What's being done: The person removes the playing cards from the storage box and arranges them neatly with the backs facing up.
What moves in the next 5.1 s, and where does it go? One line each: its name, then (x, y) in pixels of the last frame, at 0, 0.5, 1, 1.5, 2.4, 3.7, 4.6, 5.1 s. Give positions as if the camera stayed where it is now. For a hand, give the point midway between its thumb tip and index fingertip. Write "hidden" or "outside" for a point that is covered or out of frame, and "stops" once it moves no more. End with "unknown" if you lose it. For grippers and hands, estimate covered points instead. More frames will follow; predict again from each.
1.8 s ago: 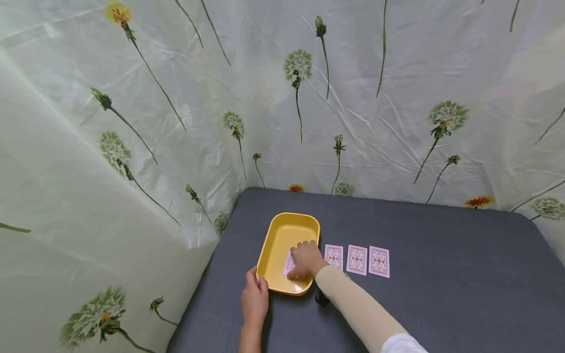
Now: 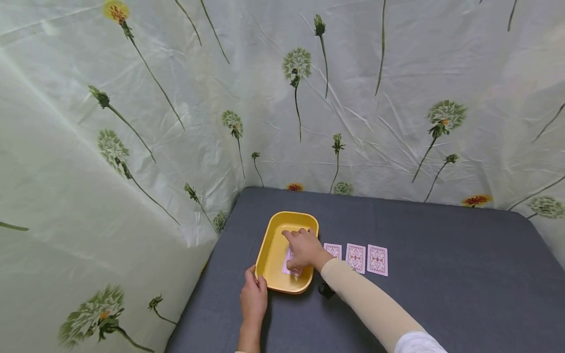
pink-backed playing card: (292, 254) (316, 249) (335, 248) (359, 253) (390, 260) (399, 266) stops
right hand: (281, 250) (308, 252) (329, 251) (352, 254) (383, 261) (387, 262) (348, 242) (321, 239)

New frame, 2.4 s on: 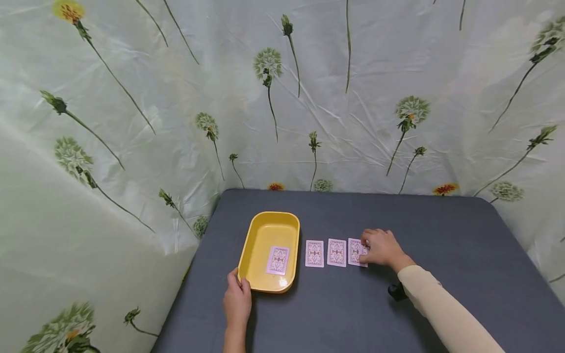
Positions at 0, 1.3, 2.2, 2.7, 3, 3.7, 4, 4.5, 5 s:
right hand: (361, 254) (366, 255) (328, 237) (301, 237) (288, 240) (275, 257) (274, 265) stops

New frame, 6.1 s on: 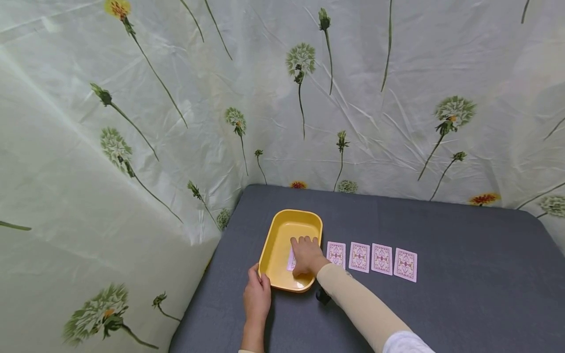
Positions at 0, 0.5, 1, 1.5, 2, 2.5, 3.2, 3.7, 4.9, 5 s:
pink-backed playing card: (293, 260) (293, 260) (292, 260) (293, 259) (293, 256) (297, 251) (328, 246) (364, 247) (422, 264) (425, 264)
right hand: (291, 259) (291, 258) (291, 259) (288, 257) (286, 257) (290, 252) (321, 249) (355, 252) (410, 266) (413, 267)

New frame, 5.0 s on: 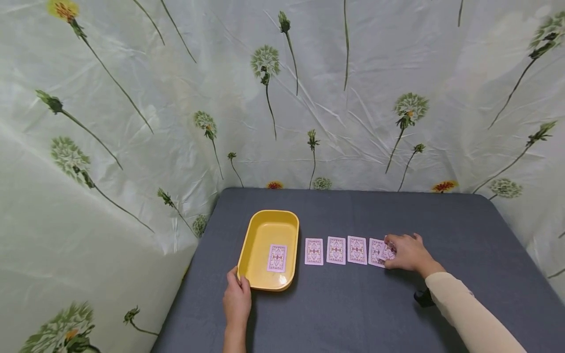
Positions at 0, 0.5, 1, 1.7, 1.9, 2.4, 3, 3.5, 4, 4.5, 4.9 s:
pink-backed playing card: (388, 251) (400, 256) stops
right hand: (384, 256) (397, 261) (398, 265) (396, 261) (395, 257) (386, 252) (356, 241) (325, 237) (289, 238) (273, 253) (270, 262)

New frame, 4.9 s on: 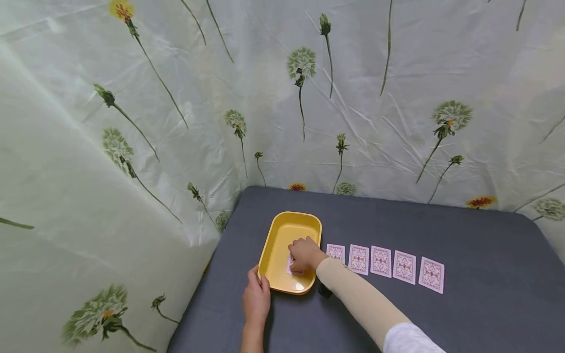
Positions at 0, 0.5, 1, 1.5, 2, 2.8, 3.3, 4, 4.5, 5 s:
pink-backed playing card: (293, 262) (291, 268) (291, 268) (291, 267) (292, 259) (322, 244) (370, 251) (401, 259) (421, 266) (442, 273)
right hand: (290, 263) (290, 264) (292, 267) (290, 267) (289, 260) (318, 249) (367, 257) (399, 266) (416, 273) (438, 279)

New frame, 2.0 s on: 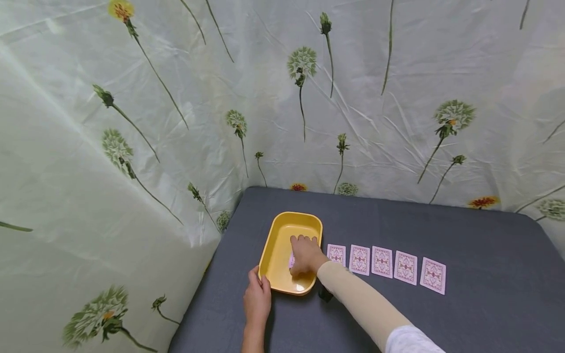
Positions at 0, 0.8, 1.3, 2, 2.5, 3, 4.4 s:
pink-backed playing card: (293, 260) (323, 245) (371, 251) (403, 260) (423, 267) (445, 273) (461, 282)
right hand: (290, 260) (319, 250) (368, 257) (400, 267) (417, 274) (439, 280) (457, 290)

